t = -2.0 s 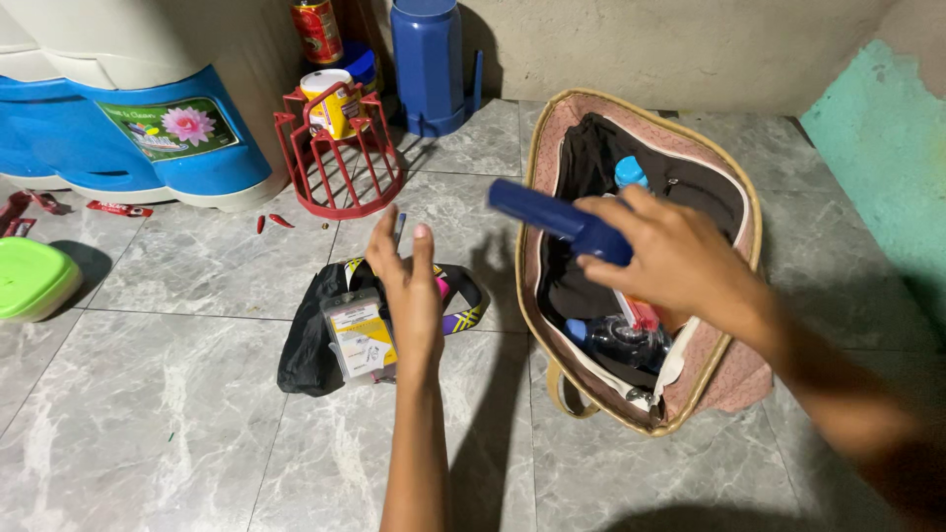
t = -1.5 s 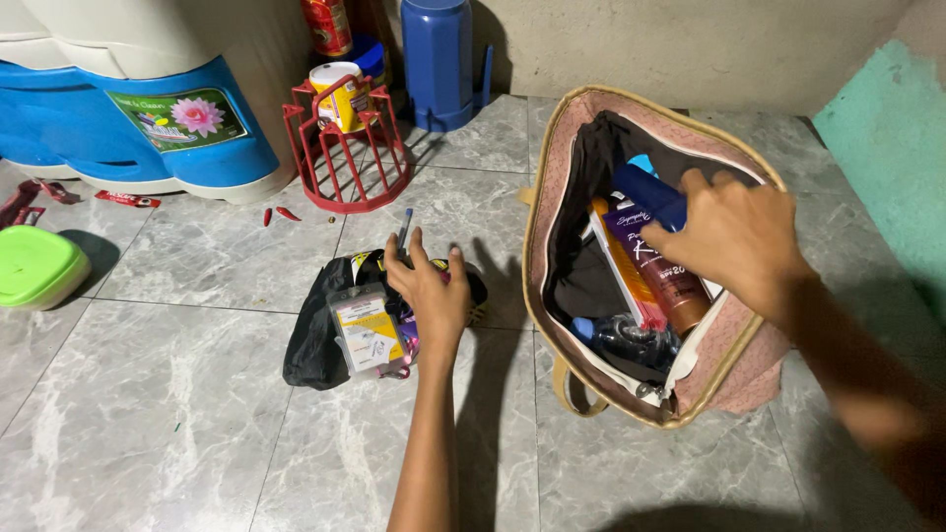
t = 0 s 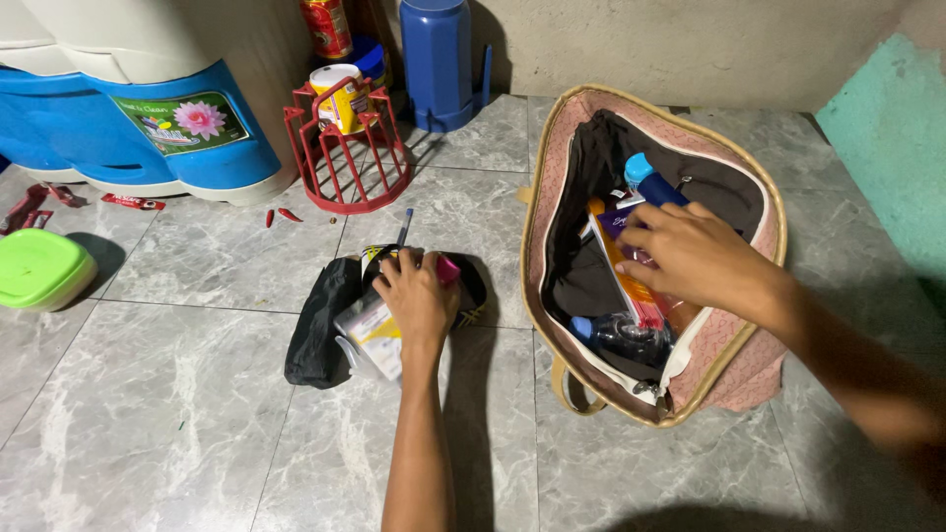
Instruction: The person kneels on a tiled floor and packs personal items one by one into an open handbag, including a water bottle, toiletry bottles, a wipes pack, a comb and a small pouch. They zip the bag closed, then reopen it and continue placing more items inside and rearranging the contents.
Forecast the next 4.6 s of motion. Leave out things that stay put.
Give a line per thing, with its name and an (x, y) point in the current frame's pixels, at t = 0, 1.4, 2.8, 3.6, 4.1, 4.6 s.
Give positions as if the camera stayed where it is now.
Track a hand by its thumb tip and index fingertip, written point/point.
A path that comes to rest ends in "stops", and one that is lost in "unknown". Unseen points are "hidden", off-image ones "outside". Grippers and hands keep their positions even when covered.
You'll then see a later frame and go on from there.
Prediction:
pink tube with pink cap: (443, 269) (582, 181) hidden hidden (689, 251) (689, 251)
small black cosmetic tube: hidden (390, 265) (391, 259) (467, 222) (531, 249) (574, 231)
left hand: (451, 291)/(434, 257) (596, 255)/(573, 204) (418, 287)/(405, 267) (467, 233)/(460, 210) (546, 254)/(543, 235) (548, 258)/(537, 228)
right hand: (621, 271)/(624, 243) (594, 211)/(581, 179) (663, 277)/(669, 253) (578, 274)/(573, 239) (564, 262)/(550, 227) (589, 252)/(592, 217)

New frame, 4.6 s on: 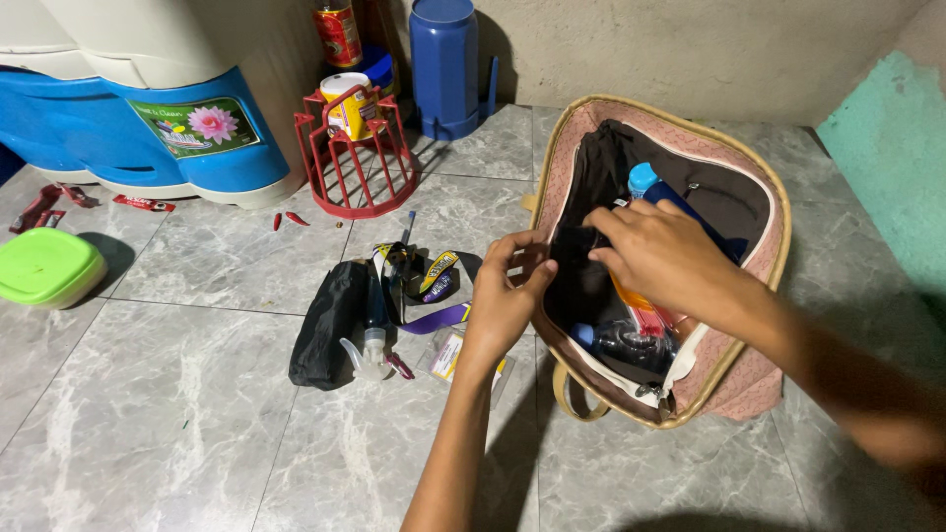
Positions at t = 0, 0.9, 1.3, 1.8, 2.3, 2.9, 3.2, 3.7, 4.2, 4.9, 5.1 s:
purple, yellow and black lanyard: (435, 284) (435, 284) (435, 284) (454, 275) (459, 277) (464, 259) (459, 255) (495, 202) (600, 225) (667, 251) (649, 246)
left hand: (553, 265)/(543, 235) (542, 266)/(537, 242) (522, 265)/(514, 245) (475, 293)/(449, 259) (476, 303)/(422, 236) (471, 288)/(450, 249) (453, 288)/(449, 249) (481, 240)/(483, 192) (608, 258)/(593, 199) (503, 283)/(489, 249) (492, 323)/(477, 288)
right hand: (593, 259)/(596, 225) (685, 244)/(684, 227) (699, 256)/(688, 243) (662, 263)/(661, 217) (587, 294)/(578, 219) (582, 297)/(574, 230) (583, 301)/(576, 235) (558, 280)/(567, 169) (606, 268)/(554, 205) (676, 255)/(646, 225) (653, 296)/(635, 242)

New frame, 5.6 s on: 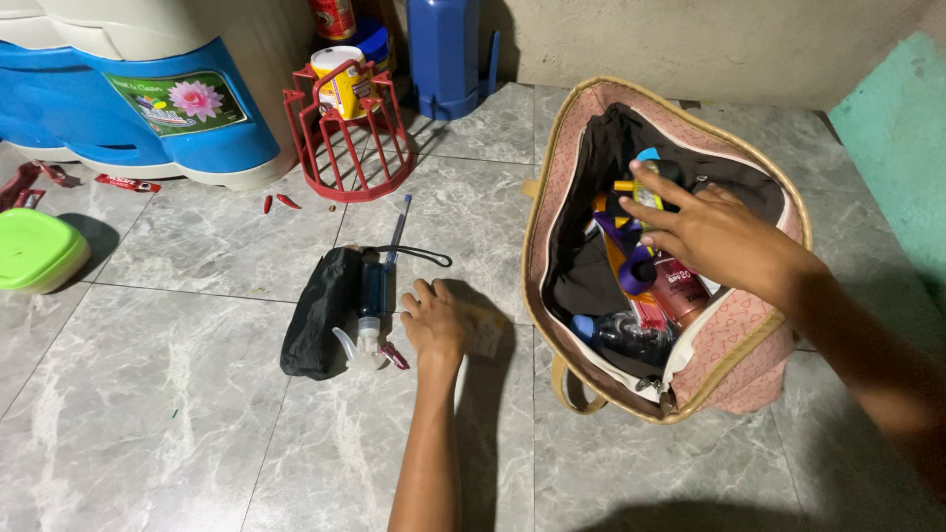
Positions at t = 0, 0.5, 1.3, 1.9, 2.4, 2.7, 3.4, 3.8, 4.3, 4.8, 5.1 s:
clear ID holder with yellow-white card: (480, 330) (494, 333) (509, 267) (568, 244) (636, 213) (661, 207) (658, 211) (670, 216) (690, 223) stops
teal spray bottle with clear trigger: (370, 310) (370, 310) (370, 310) (370, 310) (370, 310) (366, 310) (361, 310) (391, 263) (420, 249) (488, 255) (528, 235)
left hand: (459, 324)/(437, 291) (469, 306)/(450, 284) (450, 225)/(461, 208) (455, 222)/(462, 207) (386, 254)/(369, 242) (355, 272)/(353, 259) (391, 294)/(377, 267) (412, 268)/(379, 225) (407, 214)/(390, 195) (470, 224)/(451, 219) (489, 224)/(470, 204)
right hand: (648, 241)/(624, 207) (655, 267)/(622, 212) (533, 327)/(498, 248) (574, 292)/(575, 229) (631, 250)/(649, 200) (676, 236)/(680, 209) (662, 237)/(669, 211) (634, 241)/(639, 210) (563, 289)/(558, 247) (516, 313)/(486, 245) (553, 277)/(524, 226)

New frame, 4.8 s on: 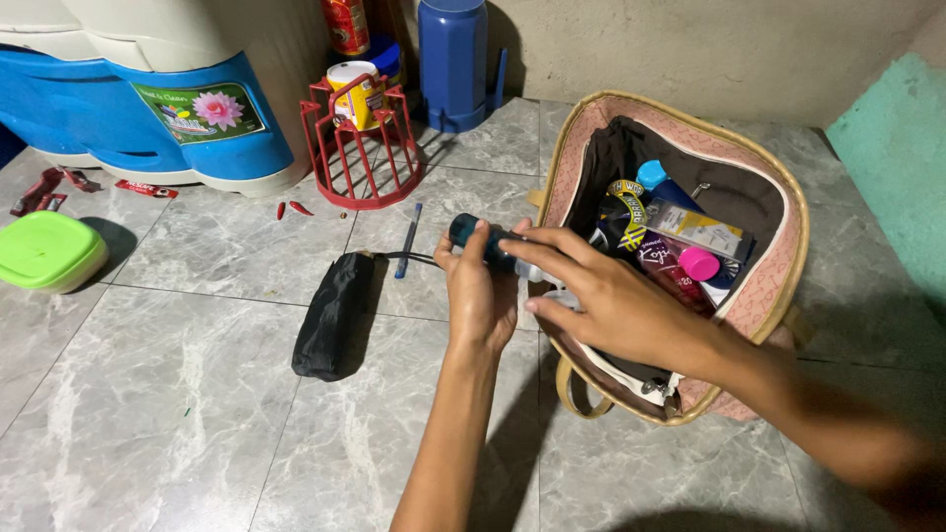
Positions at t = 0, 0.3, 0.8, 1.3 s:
teal spray bottle with clear trigger: (504, 253) (544, 234) hidden hidden
left hand: (482, 227)/(463, 223) (500, 227)/(481, 209) (442, 244)/(385, 219) (397, 283)/(326, 254)
right hand: (527, 312)/(499, 246) (563, 278)/(536, 229) (657, 214)/(637, 172) (649, 219)/(639, 202)

